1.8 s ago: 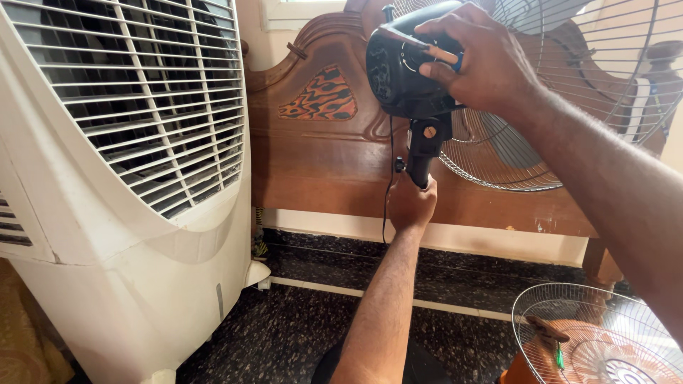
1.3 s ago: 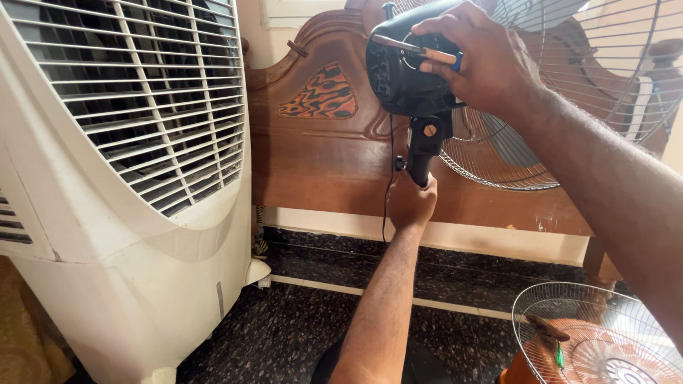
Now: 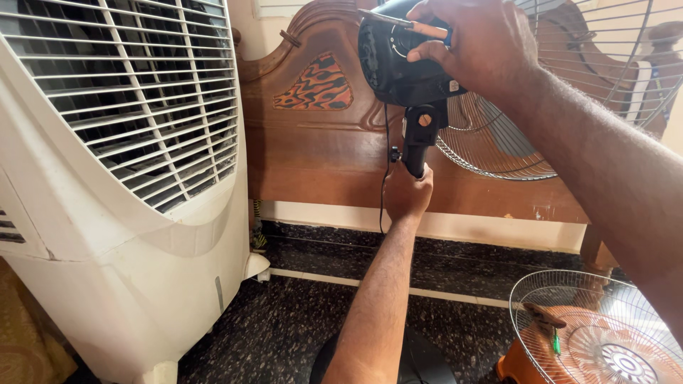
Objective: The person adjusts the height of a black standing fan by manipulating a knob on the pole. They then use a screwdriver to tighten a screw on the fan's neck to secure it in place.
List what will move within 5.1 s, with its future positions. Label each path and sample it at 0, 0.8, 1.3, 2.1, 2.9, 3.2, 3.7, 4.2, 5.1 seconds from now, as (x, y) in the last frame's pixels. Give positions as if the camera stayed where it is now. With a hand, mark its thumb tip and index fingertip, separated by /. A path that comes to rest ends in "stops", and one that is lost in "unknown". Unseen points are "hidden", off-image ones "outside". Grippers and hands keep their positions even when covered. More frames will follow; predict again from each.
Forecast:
black standing fan: (425, 119) (426, 118) (422, 120) (423, 122) (417, 120) (414, 117) stops
blue-handled screwdriver: (418, 28) (423, 26) (377, 145) hidden (477, 169) (400, 188) (448, 179) (437, 171) (438, 171)
left hand: (424, 166)/(413, 166) (425, 165)/(414, 165) (426, 166)/(413, 167) (426, 166)/(410, 167) (432, 170)/(414, 168) (423, 182)/(408, 175) (424, 163)/(409, 163) stops
right hand: (416, 56)/(424, 20) (406, 55)/(427, 30) (391, 172)/(381, 140) outside/(360, 372) (484, 151)/(450, 162) (399, 201)/(384, 201) (454, 189)/(441, 190) (438, 179)/(434, 177) (437, 179)/(431, 180)

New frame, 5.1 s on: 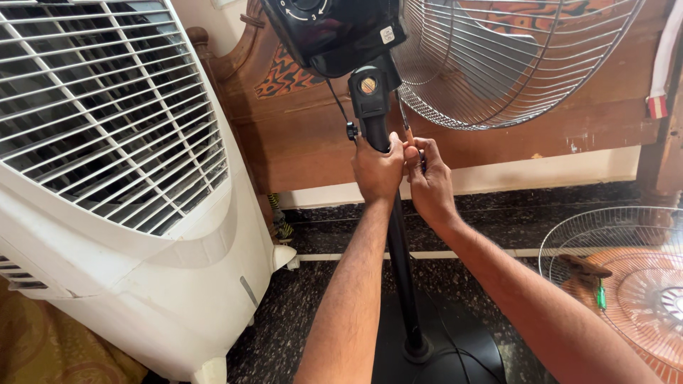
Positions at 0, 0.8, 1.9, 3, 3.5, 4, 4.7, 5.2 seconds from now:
left hand: (395, 133)/(380, 134) (405, 144)/(385, 139) (403, 158)/(380, 143) stops

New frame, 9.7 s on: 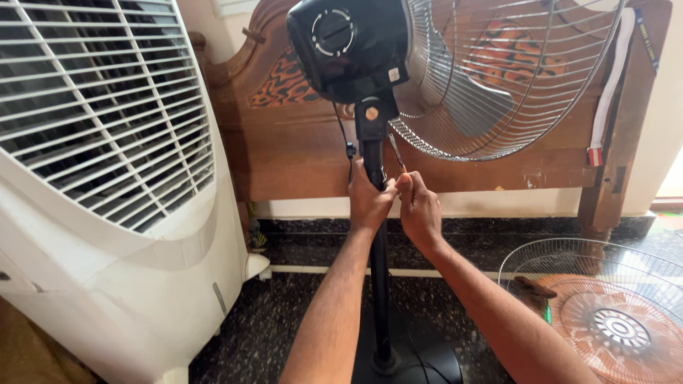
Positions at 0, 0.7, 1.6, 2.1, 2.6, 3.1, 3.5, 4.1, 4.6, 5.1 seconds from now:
black standing fan: (371, 113) (374, 112) (384, 106) (389, 108) (393, 106) (384, 109) (373, 111) (369, 113) (372, 107) (379, 106)
blue-handled screwdriver: (401, 165) (392, 190) hidden hidden hidden hidden hidden hidden hidden hidden
left hand: (394, 178)/(373, 163) (399, 170)/(381, 160) (404, 150)/(400, 152) (406, 152)/(401, 154) (408, 151)/(403, 153) (398, 154)/(395, 152) (388, 155)/(383, 154) (386, 154)/(382, 156) (387, 149)/(382, 152) (394, 147)/(386, 162)
right hand: (405, 175)/(400, 183) (367, 223)/(386, 199) (367, 211)/(375, 204) (370, 212)/(378, 206) (375, 209)/(383, 207) (367, 213)/(375, 212) (357, 212)/(365, 207) (355, 210)/(365, 206) (356, 204)/(377, 187) (364, 206)/(380, 188)

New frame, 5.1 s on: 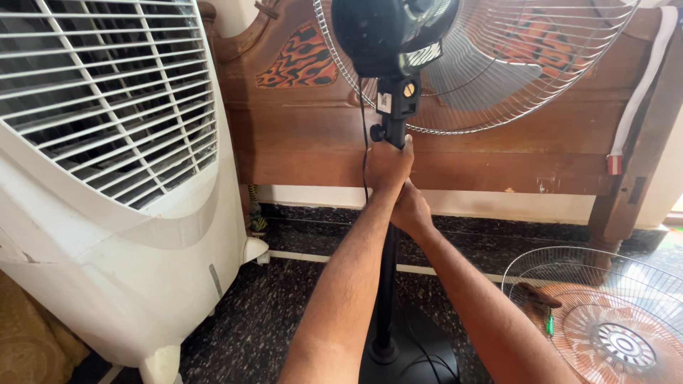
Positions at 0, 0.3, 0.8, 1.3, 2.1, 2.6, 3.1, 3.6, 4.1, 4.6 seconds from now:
left hand: (410, 138)/(400, 152) (409, 139)/(394, 153) (408, 140)/(396, 159) (401, 143)/(390, 159) (414, 139)/(411, 143) (423, 132)/(418, 134) (418, 136)/(407, 133) (409, 143)/(394, 133) (401, 145)/(386, 126) (408, 151)/(386, 132)
right hand: (373, 196)/(391, 179) (375, 198)/(390, 179) (374, 203)/(389, 182) (368, 208)/(380, 190) (370, 211)/(390, 195) (384, 203)/(401, 196) (382, 207)/(398, 196) (381, 214)/(389, 199) (376, 214)/(381, 201) (409, 219)/(410, 203)

